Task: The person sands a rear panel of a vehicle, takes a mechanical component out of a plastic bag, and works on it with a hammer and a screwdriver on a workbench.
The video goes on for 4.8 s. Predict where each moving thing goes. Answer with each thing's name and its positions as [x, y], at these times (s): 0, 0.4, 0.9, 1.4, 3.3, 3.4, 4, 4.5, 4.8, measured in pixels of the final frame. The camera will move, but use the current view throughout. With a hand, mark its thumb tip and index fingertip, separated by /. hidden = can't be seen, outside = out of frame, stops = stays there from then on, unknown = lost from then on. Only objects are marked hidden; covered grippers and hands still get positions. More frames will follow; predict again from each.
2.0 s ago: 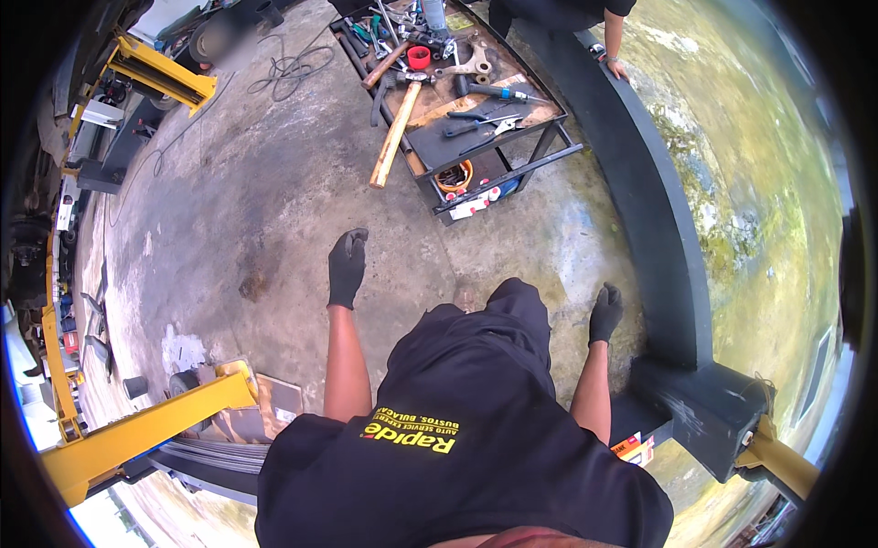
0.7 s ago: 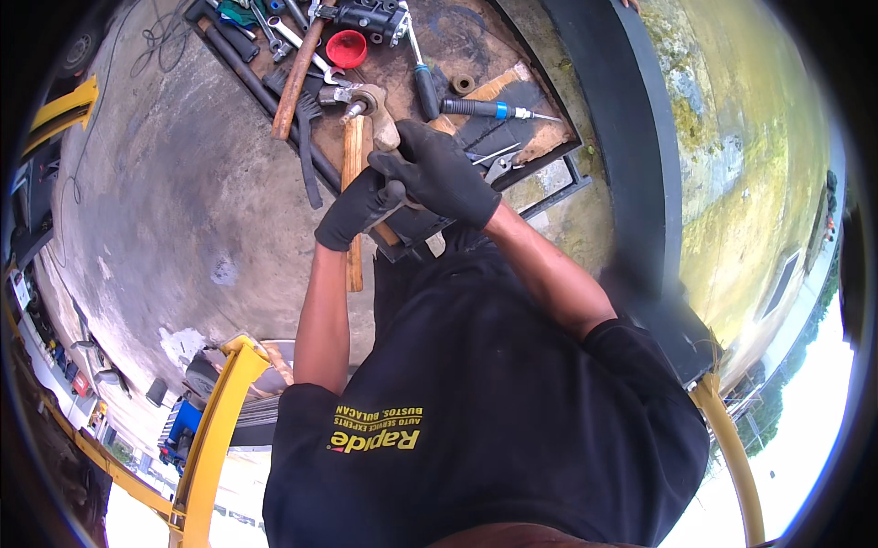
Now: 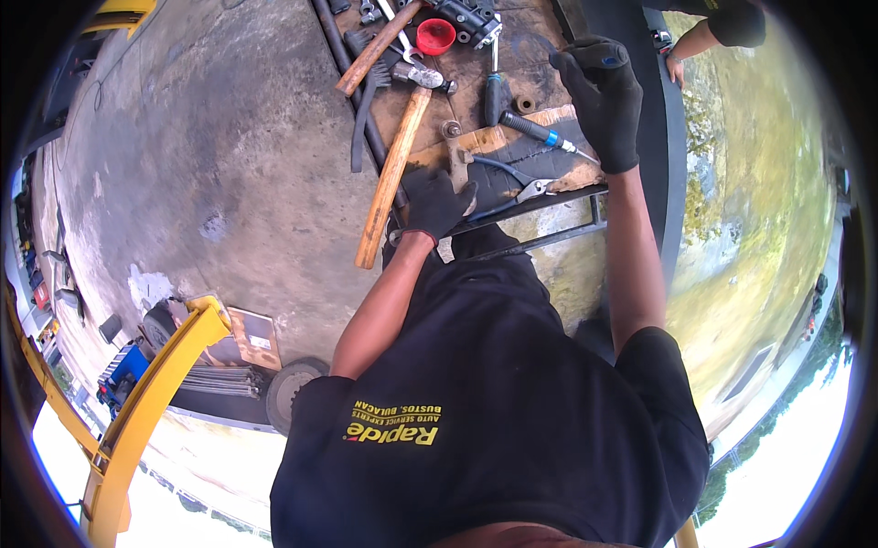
metal steering arm with ball joints: [460, 175] [454, 193] [454, 193] [454, 193] [487, 230] stops
screwdriver with black and blue handle: [587, 58] [484, 37] [502, 45] [522, 57] [574, 243] [580, 240] [560, 222] [567, 232] [559, 226]
small red plastic cup: [435, 37] [435, 37] [447, 44] [455, 49] [485, 79] stops
left hand: [472, 185]/[445, 188] [443, 77]/[405, 44] [465, 62]/[436, 34] [475, 66]/[445, 36] [508, 253]/[475, 238] [508, 254]/[476, 238] [492, 241]/[476, 233] [499, 251]/[481, 243] [497, 252]/[480, 240]
right hand: [548, 65]/[568, 53] [470, 43]/[495, 31] [490, 47]/[512, 41] [539, 56]/[535, 58] [579, 274]/[590, 277] [582, 273]/[593, 279] [567, 269]/[570, 272] [572, 267]/[584, 275] [560, 266]/[573, 267]

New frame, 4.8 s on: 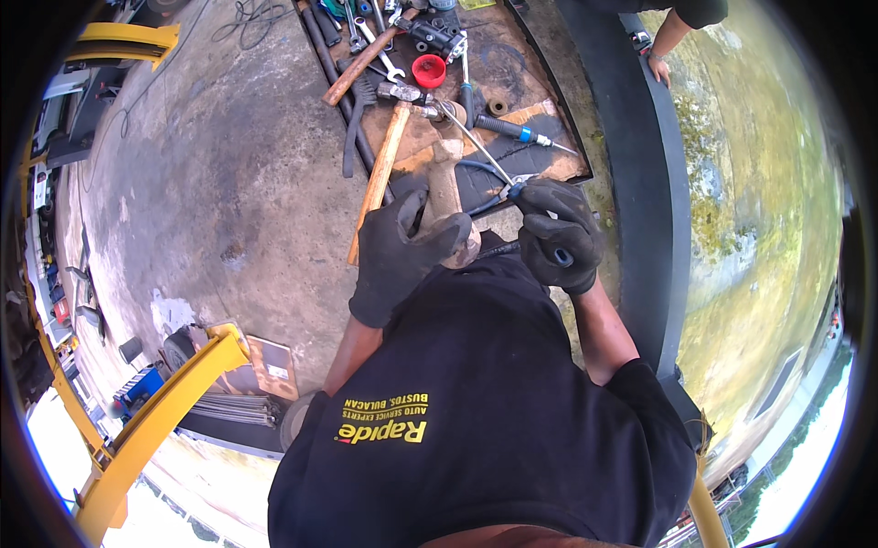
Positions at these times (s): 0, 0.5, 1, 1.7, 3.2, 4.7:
screwdriver with black and blue handle: [513, 186] [522, 200] [576, 135] [572, 125] [478, 78] [502, 134]
left hand: [457, 219]/[445, 214] [456, 218]/[445, 214] [460, 235]/[437, 224] [465, 244]/[440, 228] [441, 93]/[425, 63] [438, 223]/[422, 214]
right hand: [526, 231]/[529, 220] [536, 244]/[531, 238] [639, 133]/[616, 129] [618, 113]/[602, 102] [486, 75]/[487, 76] [522, 157]/[520, 142]

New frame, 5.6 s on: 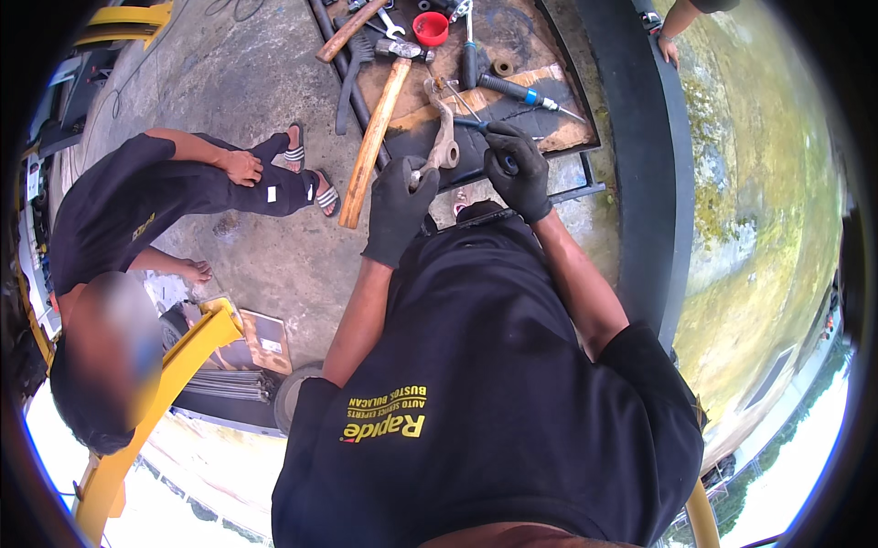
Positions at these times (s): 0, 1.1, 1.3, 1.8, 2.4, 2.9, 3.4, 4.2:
metal steering arm with ball joints: [443, 142] [435, 139] [429, 147] [421, 146] [414, 145] [411, 147] [409, 148] [418, 150]
screwdriver with black and blue handle: [481, 125] [487, 116] [497, 116] [497, 110] [500, 110] [496, 114] [496, 113] [521, 115]
left hand: [436, 175]/[424, 169] [375, 157]/[388, 165] [358, 160]/[375, 168] [346, 153]/[364, 166] [338, 154]/[354, 165] [335, 156]/[356, 165] [334, 158]/[354, 166] [343, 161]/[357, 166]
right hand: [490, 153]/[490, 138] [505, 140]/[500, 119] [517, 136]/[507, 116] [518, 127]/[508, 110] [512, 127]/[510, 112] [512, 131]/[506, 114] [513, 129]/[506, 111] [536, 134]/[532, 115]

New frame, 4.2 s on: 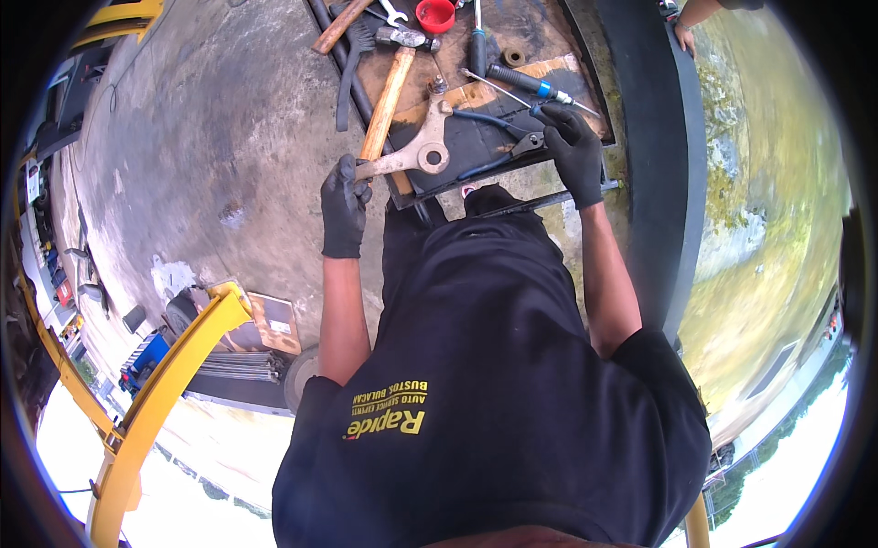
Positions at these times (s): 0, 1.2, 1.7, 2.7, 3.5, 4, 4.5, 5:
screwdriver with black and blue handle: [532, 108] [511, 114] [511, 119] [512, 119] [499, 120] [497, 127] [497, 118] [495, 111]
left hand: [345, 158]/[360, 162] [349, 152]/[354, 155] [345, 151]/[352, 156] [344, 153]/[353, 157] [367, 165]/[371, 166] [370, 159]/[372, 162] [353, 130]/[364, 151] [338, 130]/[359, 144]
right hand: [548, 130]/[544, 109] [530, 132]/[525, 113] [529, 134]/[524, 122] [527, 138]/[526, 122] [509, 140]/[511, 122] [507, 158]/[504, 134] [511, 145]/[506, 126] [515, 136]/[501, 115]

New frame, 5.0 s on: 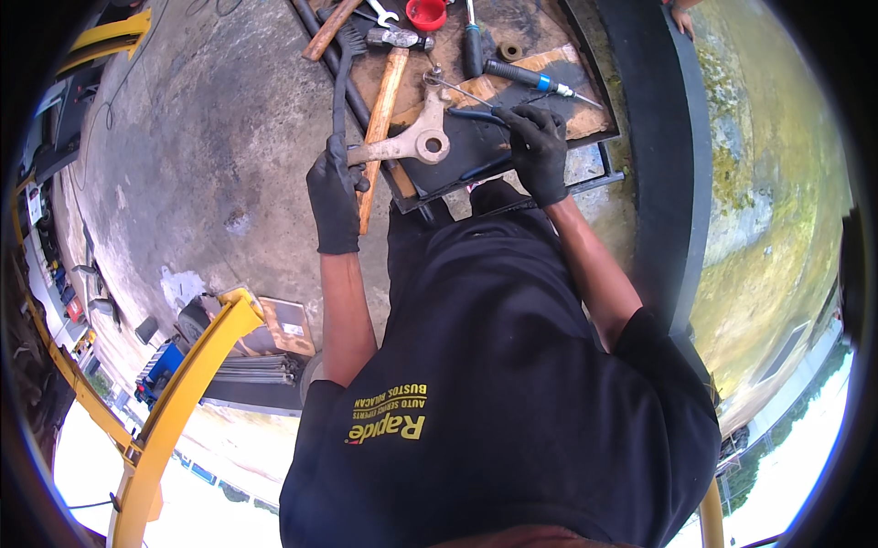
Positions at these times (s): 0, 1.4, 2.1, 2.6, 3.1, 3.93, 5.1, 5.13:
metal steering arm with ball joints: [420, 137] [405, 137] [418, 128] [425, 138] [424, 138] [431, 135] [441, 144] [441, 145]
screwdriver with black and blue handle: [494, 108] [497, 116] [542, 90] [532, 80] [513, 83] [509, 128] [475, 131] [474, 131]
left hand: [335, 139]/[357, 151] [326, 158]/[348, 169] [368, 153]/[363, 159] [368, 168]/[372, 170] [385, 182]/[366, 178] [408, 158]/[408, 129] [444, 189]/[434, 178] [444, 189]/[434, 177]
right hand: [517, 132]/[501, 112] [502, 144]/[510, 125] [539, 107]/[541, 97] [529, 97]/[533, 84] [508, 113]/[511, 91] [494, 150]/[505, 130] [473, 146]/[481, 127] [472, 146]/[480, 127]

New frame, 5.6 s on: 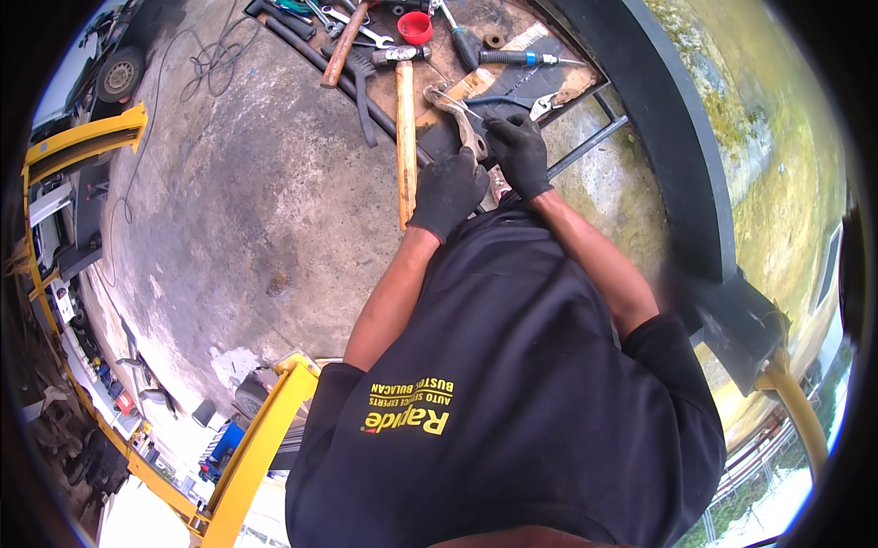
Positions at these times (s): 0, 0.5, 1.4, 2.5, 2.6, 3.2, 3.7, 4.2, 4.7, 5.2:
metal steering arm with ball joints: [465, 133] [468, 133] [464, 141] [458, 144] [460, 142] [454, 150] stops
screwdriver with black and blue handle: [484, 121] [487, 120] [494, 112] [485, 45] [466, 24] [454, 30] [457, 35] [462, 34] [504, 91] [493, 118]
ball-peen hammer with long light wooden handle: [406, 133] [406, 133] [406, 133] [406, 133] [406, 133] [406, 133] [406, 133] [406, 133] [404, 126] [379, 122]
left hand: [482, 168]/[468, 164] [482, 169]/[468, 165] [462, 186]/[448, 164] [460, 180]/[443, 184] [458, 182]/[442, 183] [413, 52]/[386, 32] [424, 49]/[398, 30] [428, 49]/[397, 31] [416, 171]/[378, 163] [376, 175]/[355, 165]
right hand: [490, 136]/[489, 121] [492, 137]/[493, 121] [502, 125]/[498, 109] [490, 53]/[494, 41] [471, 27]/[471, 20] [454, 30]/[457, 26] [463, 36]/[468, 40] [465, 37]/[469, 37] [510, 93]/[506, 89] [497, 126]/[494, 108]

